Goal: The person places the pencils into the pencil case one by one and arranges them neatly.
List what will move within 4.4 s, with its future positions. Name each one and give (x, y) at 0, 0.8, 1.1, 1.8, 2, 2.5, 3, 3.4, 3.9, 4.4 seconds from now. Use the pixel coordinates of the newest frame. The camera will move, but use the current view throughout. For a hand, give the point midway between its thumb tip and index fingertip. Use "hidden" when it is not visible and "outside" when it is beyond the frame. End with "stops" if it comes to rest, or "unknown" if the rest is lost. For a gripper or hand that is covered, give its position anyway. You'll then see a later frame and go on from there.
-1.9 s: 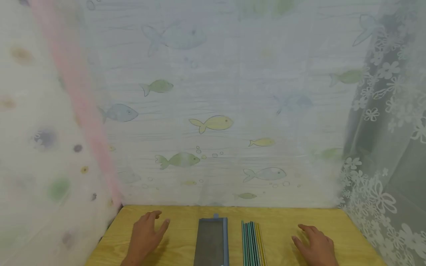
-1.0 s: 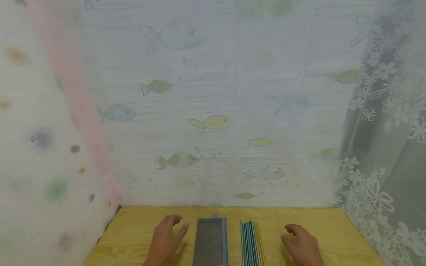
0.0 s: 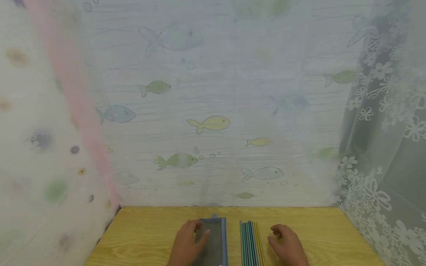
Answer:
left hand: (205, 227) (216, 232) (219, 234) (227, 239) stops
right hand: (267, 233) (263, 234) (261, 236) (260, 240) (260, 241) (263, 243) (264, 241) (263, 242) stops

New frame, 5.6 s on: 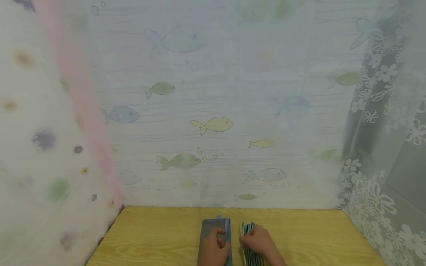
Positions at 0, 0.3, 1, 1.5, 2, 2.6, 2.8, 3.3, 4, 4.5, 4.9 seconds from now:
yellow pencil: (242, 245) (237, 244) (233, 244) (230, 244) hidden hidden hidden hidden hidden hidden hidden
right hand: (244, 243) (240, 243) (232, 241) (229, 242) (227, 243) (231, 236) (236, 235) (255, 235) (261, 243) (264, 245) (266, 243)

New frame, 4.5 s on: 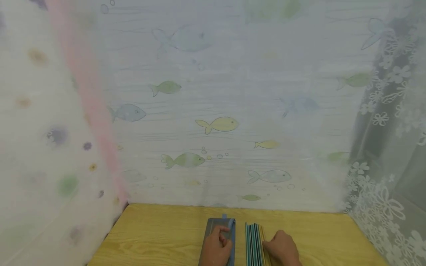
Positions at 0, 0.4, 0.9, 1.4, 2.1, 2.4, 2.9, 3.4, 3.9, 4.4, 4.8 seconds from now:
yellow pencil: (264, 248) (268, 248) (271, 247) (272, 246) (262, 242) (258, 243) (250, 243) (242, 243) (237, 241) (235, 242) hidden
right hand: (268, 247) (269, 245) (271, 245) (271, 245) (263, 240) (259, 241) (249, 239) (242, 238) (236, 237) (233, 238) (238, 236)

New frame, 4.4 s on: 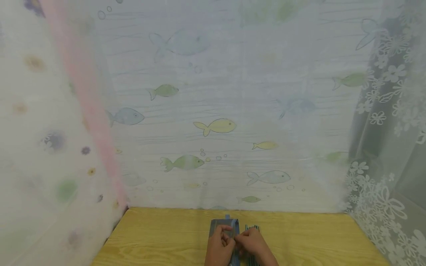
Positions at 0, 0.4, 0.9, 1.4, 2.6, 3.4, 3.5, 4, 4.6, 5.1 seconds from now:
yellow pencil: (262, 249) (262, 249) (262, 249) (262, 249) (262, 248) (262, 248) (261, 248) (253, 247) (245, 246) (242, 251)
right hand: (234, 241) (239, 239) (248, 237) (255, 239) (265, 248) (265, 248) (263, 247) (255, 244) (245, 241) (240, 245)

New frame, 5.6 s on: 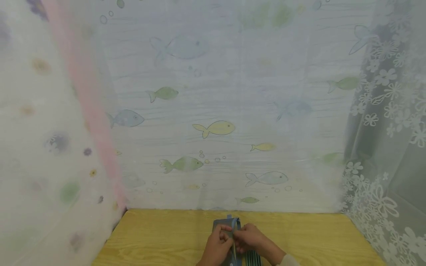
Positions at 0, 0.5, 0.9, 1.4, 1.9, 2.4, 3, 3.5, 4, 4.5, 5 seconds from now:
right hand: (233, 239) (230, 239) (231, 239) (236, 236) (246, 235) (256, 236) (260, 241) (260, 239) (261, 240) (260, 239) (257, 236)

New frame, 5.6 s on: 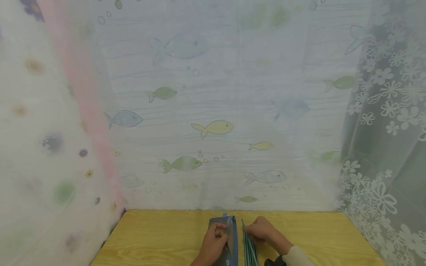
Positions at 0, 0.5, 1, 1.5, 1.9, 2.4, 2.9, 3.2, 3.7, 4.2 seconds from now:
teal striped pencil: (250, 242) (245, 241) (239, 242) (236, 243) (233, 242) (232, 243) hidden hidden hidden hidden
right hand: (247, 232) (242, 231) (237, 231) (234, 229) (231, 230) (231, 233) (237, 231) (243, 229) (252, 232) (256, 235)

